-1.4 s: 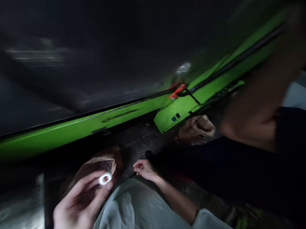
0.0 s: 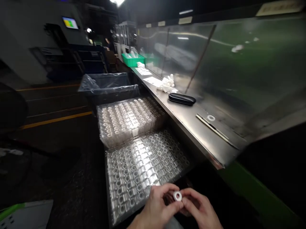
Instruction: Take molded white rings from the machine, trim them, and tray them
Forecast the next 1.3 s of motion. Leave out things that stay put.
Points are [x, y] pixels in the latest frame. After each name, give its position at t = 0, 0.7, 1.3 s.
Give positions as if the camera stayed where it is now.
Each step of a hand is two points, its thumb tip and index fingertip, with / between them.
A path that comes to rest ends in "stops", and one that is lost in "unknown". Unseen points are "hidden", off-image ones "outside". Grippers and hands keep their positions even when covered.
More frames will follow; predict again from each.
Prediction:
white molded ring: [177, 196] outside outside
left hand: [188, 212]/[183, 196] outside outside
right hand: [182, 197]/[177, 198] outside outside

